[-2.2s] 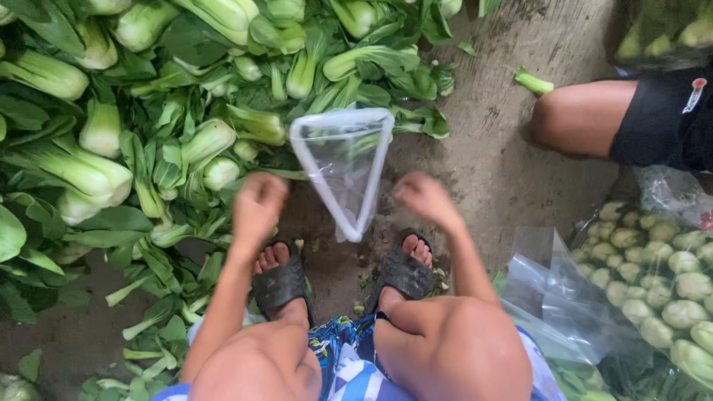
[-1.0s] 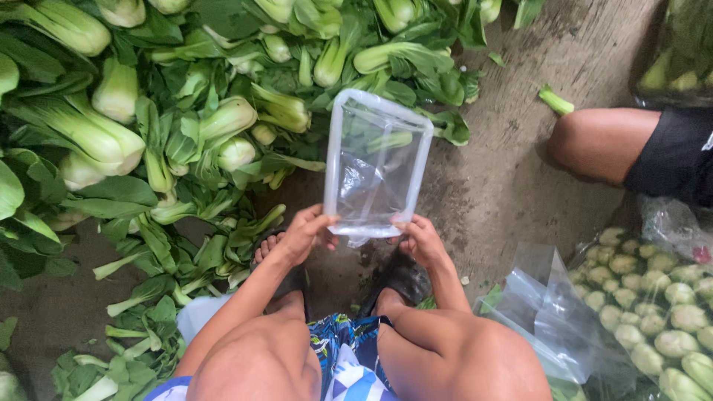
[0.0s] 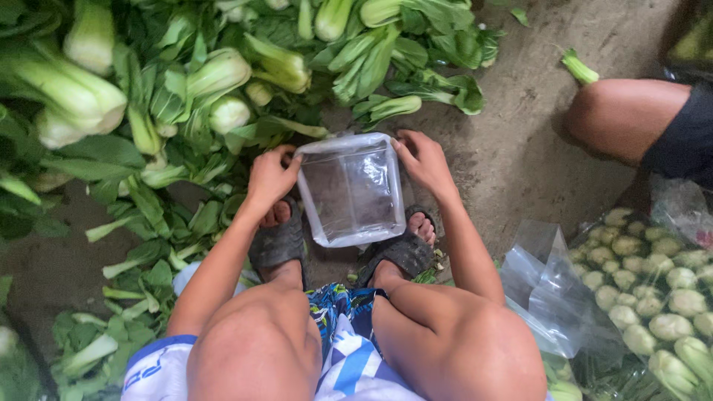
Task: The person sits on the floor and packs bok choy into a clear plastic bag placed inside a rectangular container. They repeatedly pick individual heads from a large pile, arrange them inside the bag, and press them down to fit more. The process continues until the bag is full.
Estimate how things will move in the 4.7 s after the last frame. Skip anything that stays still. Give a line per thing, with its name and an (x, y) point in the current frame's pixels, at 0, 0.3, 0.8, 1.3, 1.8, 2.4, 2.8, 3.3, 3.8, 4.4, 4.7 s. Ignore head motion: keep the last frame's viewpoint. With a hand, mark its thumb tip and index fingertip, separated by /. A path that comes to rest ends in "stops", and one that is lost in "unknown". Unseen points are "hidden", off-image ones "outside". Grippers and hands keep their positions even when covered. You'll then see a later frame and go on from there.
clear plastic bag with rolled rim: (351, 189) (343, 182) (353, 186) (363, 168) (369, 158) (353, 170) (297, 188) (250, 207) stops
small white-based bok choy: (228, 114) (228, 114) (228, 114) (228, 114) (228, 114) (228, 114) (228, 114) (237, 133) (234, 171) (272, 188) (215, 212)
yellow-green bok choy: (278, 65) (278, 65) (278, 65) (278, 65) (278, 65) (278, 65) (278, 65) (278, 65) (289, 71) (288, 178) (243, 195)
left hand: (302, 156)/(295, 149) (300, 159)/(289, 145) (367, 140)/(365, 127) (347, 119)/(344, 102) (308, 179)/(298, 168) (313, 166)/(300, 158) (260, 76)/(225, 27) (251, 155)/(215, 104) (268, 182)/(239, 136) (316, 207)/(291, 149) (261, 219)/(250, 179)
right hand: (395, 143)/(400, 132) (385, 133)/(385, 124) (400, 218)/(403, 205) (425, 183)/(425, 173) (393, 226)/(403, 220) (396, 229)/(405, 241) (383, 174)/(386, 155) (318, 93)/(315, 40) (315, 101)/(307, 40) (311, 158)/(295, 112) (233, 121)/(235, 71)

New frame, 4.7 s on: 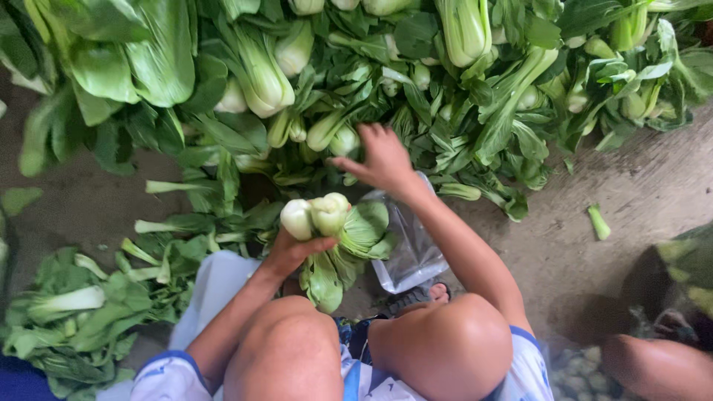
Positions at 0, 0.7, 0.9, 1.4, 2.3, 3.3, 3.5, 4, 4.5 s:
clear plastic bag with rolled rim: (410, 245) (410, 245) (410, 245) (410, 245) (433, 252) (409, 268) (410, 266) (405, 263) (406, 258)
small white-based bok choy: (299, 223) (335, 210) (359, 219) (371, 238) (360, 215) (363, 235) (369, 238) (371, 238) (370, 246)
yellow-green bok choy: (336, 219) (376, 233) (392, 247) (401, 241) (391, 215) (393, 242) (397, 245) stops
long pale green bok choy: (465, 31) (646, 135) (575, 226) (424, 236) (403, 203) (412, 243) (415, 245) (418, 252) (422, 245)
left hand: (334, 244)/(337, 208) (358, 228)/(372, 209) (374, 228)/(397, 237) (387, 244)/(400, 245) (365, 215)/(354, 219) (360, 224)/(347, 203) (365, 228)/(358, 214) (368, 229)/(363, 204) (363, 238)/(350, 214)
right hand: (337, 157)/(359, 124) (649, 165)/outside (594, 235)/(608, 202) (407, 243)/(420, 214) (391, 202)/(415, 183) (403, 235)/(420, 214) (413, 234)/(427, 208) (412, 233)/(425, 221) (404, 216)/(416, 205)

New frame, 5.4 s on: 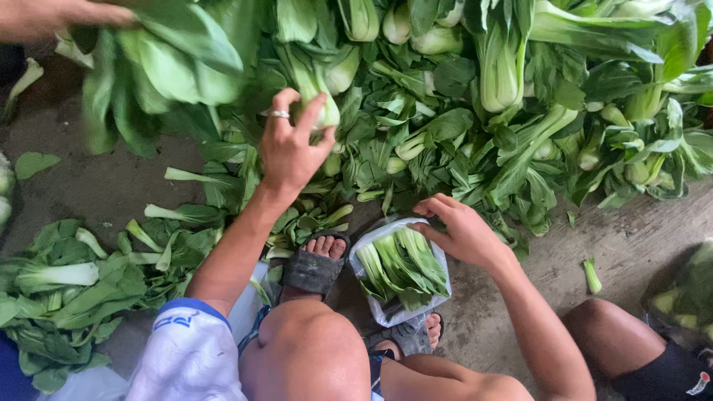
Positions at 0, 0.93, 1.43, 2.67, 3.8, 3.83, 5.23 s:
large thick-stemmed bok choy: (310, 89) (402, 260) hidden hidden hidden hidden hidden
large leafy bok choy: (270, 120) (270, 120) (270, 90) (194, 121) (473, 114) (475, 50) hidden
left hand: (331, 128)/(323, 95) (368, 182)/(351, 143) (300, 113)/(260, 76) (191, 169)/(140, 132) (255, 130)/(228, 87) (256, 130)/(230, 91) (266, 198)/(259, 166)
right hand: (416, 228)/(418, 210) (396, 253)/(395, 238) outside/(683, 78) (426, 247)/(418, 237) (622, 103)/(572, 79) (600, 91)/(561, 71) (421, 203)/(442, 159)

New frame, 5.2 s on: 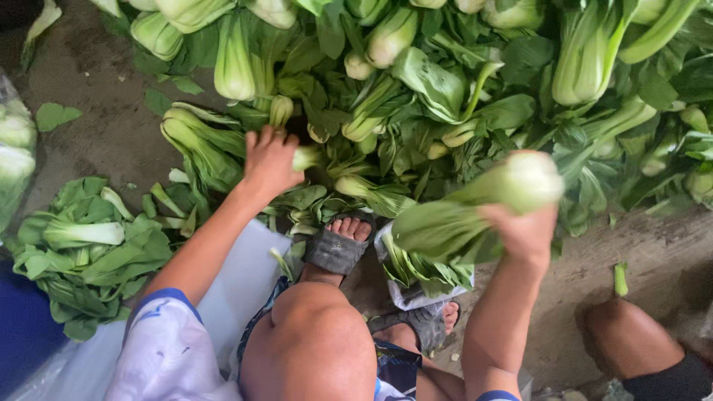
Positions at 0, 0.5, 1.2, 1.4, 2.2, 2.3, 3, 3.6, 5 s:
slender light green bok choy: (306, 158) (202, 166) (353, 195) (365, 189) (527, 265) (526, 297) (513, 284) (452, 261) (330, 197)
plump pale bok choy: (496, 200) (455, 201) (400, 202) (407, 193) (587, 257) (588, 295) (558, 336) (565, 359) (306, 203)
small round-based bok choy: (362, 192) (343, 198) (371, 158) (374, 159) (515, 219) (520, 250) (549, 268) (573, 305) (321, 170)
medium pale green bok choy: (390, 39) (390, 39) (390, 39) (390, 39) (386, 50) (362, 91) (524, 245) (488, 238) (355, 175)
left hand: (296, 174)/(291, 140) (232, 182)/(200, 148) (340, 224)/(352, 138) (321, 197)/(356, 137) (387, 99)/(358, 67) (359, 138)/(333, 79) (476, 304)/(500, 199) (457, 312)/(489, 213) (336, 241)/(342, 200)
right hand: (475, 209)/(503, 159) (338, 220)/(355, 181) (358, 233)/(398, 154) (365, 225)/(398, 151) (541, 304)/(546, 208) (532, 333)/(545, 240) (487, 316)/(580, 283) (511, 354)/(574, 304) (395, 294)/(447, 255)

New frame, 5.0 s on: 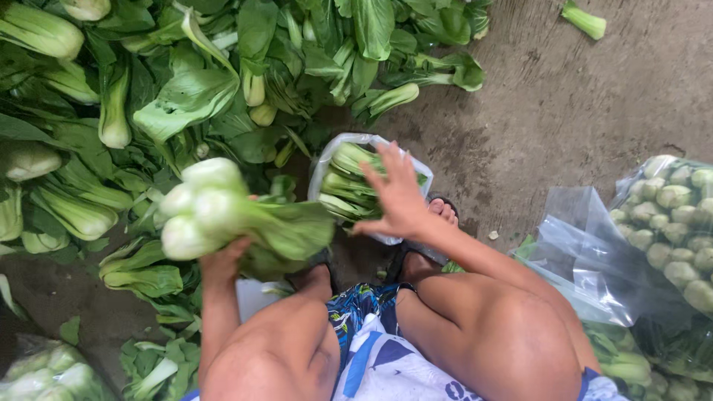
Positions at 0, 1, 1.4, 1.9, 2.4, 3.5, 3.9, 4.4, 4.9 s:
clear plastic bag with rolled rim: (362, 187) (373, 151) (387, 154) (397, 147) (388, 162) (384, 158) stops
plump pale bok choy: (192, 237) (403, 213) (412, 196) (410, 194) (416, 178) (405, 190) (408, 175) stops
medium pale green bok choy: (214, 178) (398, 177) (402, 171) (404, 169) (395, 151) (404, 163) (394, 154) (294, 131) (313, 136)
left hand: (255, 239)/(239, 201) (364, 207)/(382, 161) (386, 198)/(392, 153) (393, 205)/(393, 155) (398, 199)/(382, 131) (394, 182)/(403, 139) (388, 178)/(379, 133) (316, 142)/(298, 139) (322, 151)/(316, 135)
right hand: (355, 229)/(358, 160) (407, 184)/(417, 182) (413, 180)/(414, 188) (414, 168)/(424, 167) (406, 157)/(406, 140) (409, 132)/(409, 127) (404, 135)/(403, 125) (398, 143)/(397, 125) (401, 131)/(419, 116)

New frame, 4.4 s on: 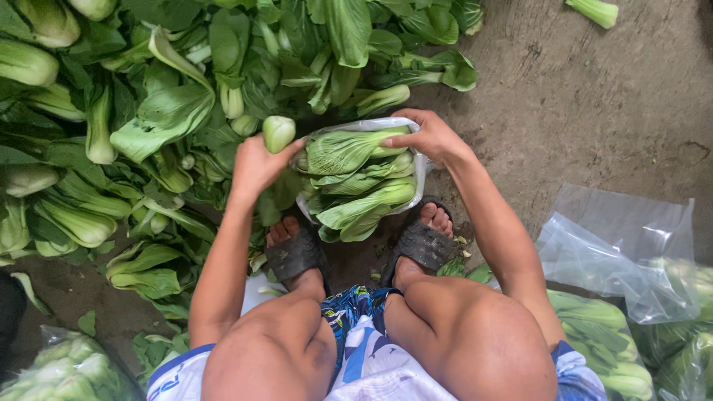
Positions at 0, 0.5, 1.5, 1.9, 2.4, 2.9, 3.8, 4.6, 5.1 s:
clear plastic bag with rolled rim: (359, 173) (369, 164) (367, 157) (362, 155) (358, 147) stops
medium pale green bok choy: (278, 136) (301, 139) (347, 170) (396, 184) (396, 183) (405, 175) (306, 168) (330, 146) (344, 96)
single bok choy leaf: (351, 148) (351, 148) (361, 129) (353, 132) (384, 90) (484, 56) (551, 80) stops
left hand: (301, 146)/(285, 142) (310, 153)/(304, 137) (346, 186)/(344, 163) (382, 178)/(379, 163) (376, 184)/(379, 168) (379, 181)/(381, 166) (330, 187)/(325, 156) (220, 143)/(187, 139) (146, 197)/(112, 199)
right hand: (386, 144)/(388, 123) (390, 131)/(410, 115) (387, 136)/(386, 106) (386, 128)/(375, 107) (403, 107)/(396, 88) (429, 85)/(424, 85) (380, 69)/(397, 49) (335, 149)/(327, 118) (348, 97)/(362, 14)

